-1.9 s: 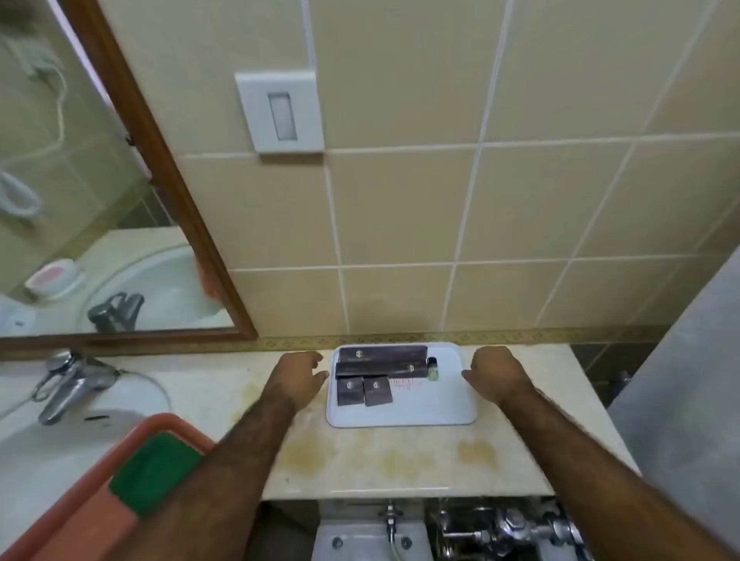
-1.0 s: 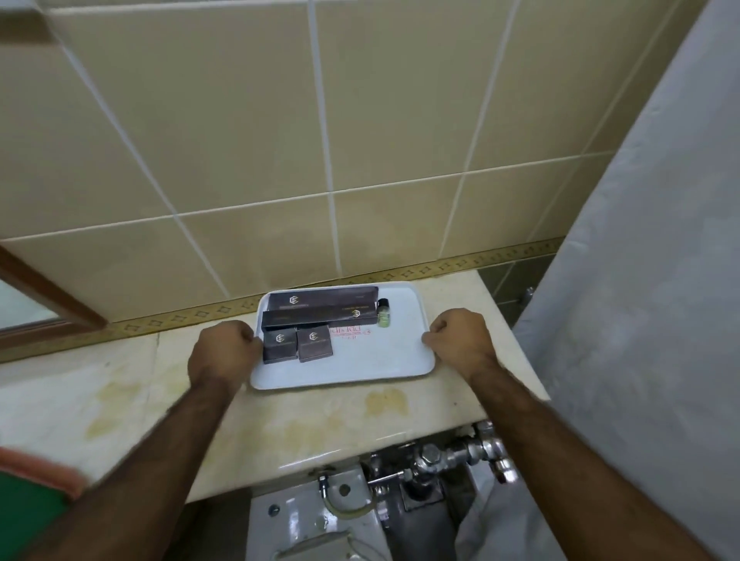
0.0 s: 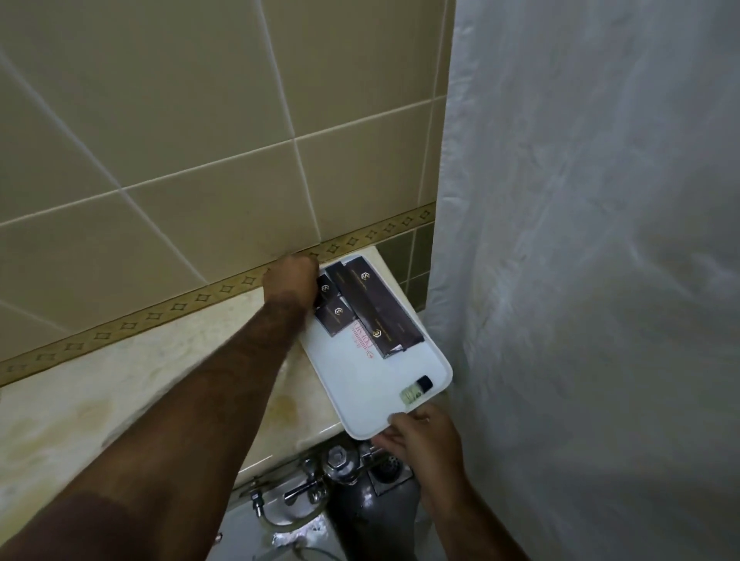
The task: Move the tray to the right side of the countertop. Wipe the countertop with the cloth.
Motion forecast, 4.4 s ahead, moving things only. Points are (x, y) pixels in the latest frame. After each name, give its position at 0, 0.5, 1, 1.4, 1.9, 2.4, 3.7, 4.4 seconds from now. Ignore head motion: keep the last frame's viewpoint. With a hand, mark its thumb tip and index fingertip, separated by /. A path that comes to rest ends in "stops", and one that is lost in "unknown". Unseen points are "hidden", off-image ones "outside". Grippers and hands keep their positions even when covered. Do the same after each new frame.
white tray with toiletries: (372, 347) (363, 334) (356, 326) stops
folded green cloth: outside outside outside outside outside outside (69, 454) (98, 439)
left hand: (310, 279)/(311, 278) (314, 280)/(303, 263) (24, 341)/outside outside outside outside (128, 437)/(106, 406) (142, 426)/(131, 390)
right hand: (390, 418)/(395, 410) (377, 362)/(400, 392) (100, 344)/(130, 258) outside outside outside (189, 348)/(210, 311) (193, 347)/(210, 310)

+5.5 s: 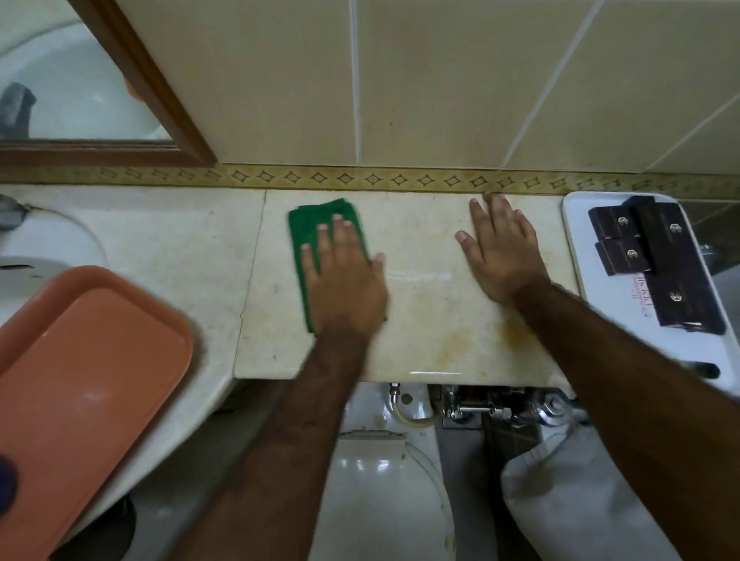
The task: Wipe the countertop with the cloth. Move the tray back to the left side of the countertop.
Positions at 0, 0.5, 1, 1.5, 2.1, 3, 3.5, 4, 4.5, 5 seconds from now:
white tray with toiletries: (647, 293) (647, 293) (647, 293) (647, 293) (647, 293) (647, 293) (647, 293) (647, 293) (648, 298) (605, 301)
folded green cloth: (331, 266) (442, 312) (476, 301) (457, 351) (509, 279) (407, 299) (424, 323) stops
left hand: (375, 254)/(341, 225) (340, 266)/(327, 238) (344, 269)/(327, 242) (347, 267)/(327, 242) (344, 267)/(327, 242) (340, 264)/(326, 241) (339, 264)/(325, 245) (584, 213)/(590, 184) (565, 203)/(561, 195) (487, 241)/(480, 238)
right hand: (464, 231)/(476, 200) (413, 270)/(427, 247) (418, 276)/(446, 236) (393, 328)/(427, 281) (458, 246)/(502, 220) (347, 296)/(366, 246) (431, 318)/(460, 268) outside (720, 392)/(729, 396) (730, 364)/(725, 362)

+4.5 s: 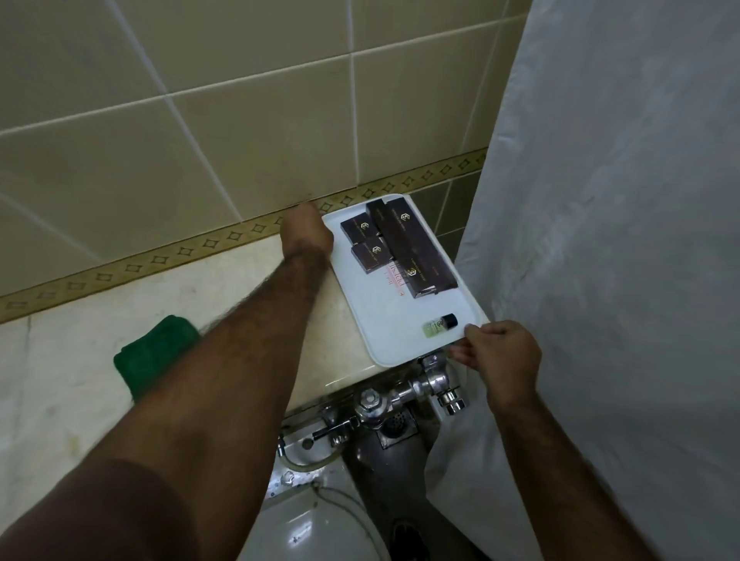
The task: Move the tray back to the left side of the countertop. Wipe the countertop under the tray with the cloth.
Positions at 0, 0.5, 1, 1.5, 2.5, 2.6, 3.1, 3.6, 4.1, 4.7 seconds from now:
white tray with toiletries: (401, 279) (360, 297) (240, 304) (204, 303) (201, 309) stops
folded green cloth: (160, 356) (160, 356) (160, 356) (160, 356) (131, 490) (116, 534) (271, 365) (363, 306) (416, 280) (375, 283)
left hand: (310, 228)/(311, 222) (244, 286)/(244, 284) (122, 364)/(122, 379) (88, 362)/(89, 389) (154, 495)/(148, 476) (153, 532)/(156, 507) (271, 375)/(266, 342) (336, 336)/(330, 327) (321, 417)/(284, 367) (316, 421)/(286, 366)
right hand: (467, 333)/(473, 333) (455, 310)/(454, 310) (326, 246)/(330, 245) (282, 238)/(292, 234) (221, 348)/(222, 309) (219, 349)/(220, 310) (329, 313)/(301, 335) (355, 304)/(359, 266) (385, 275)/(414, 247) (345, 284)/(367, 247)

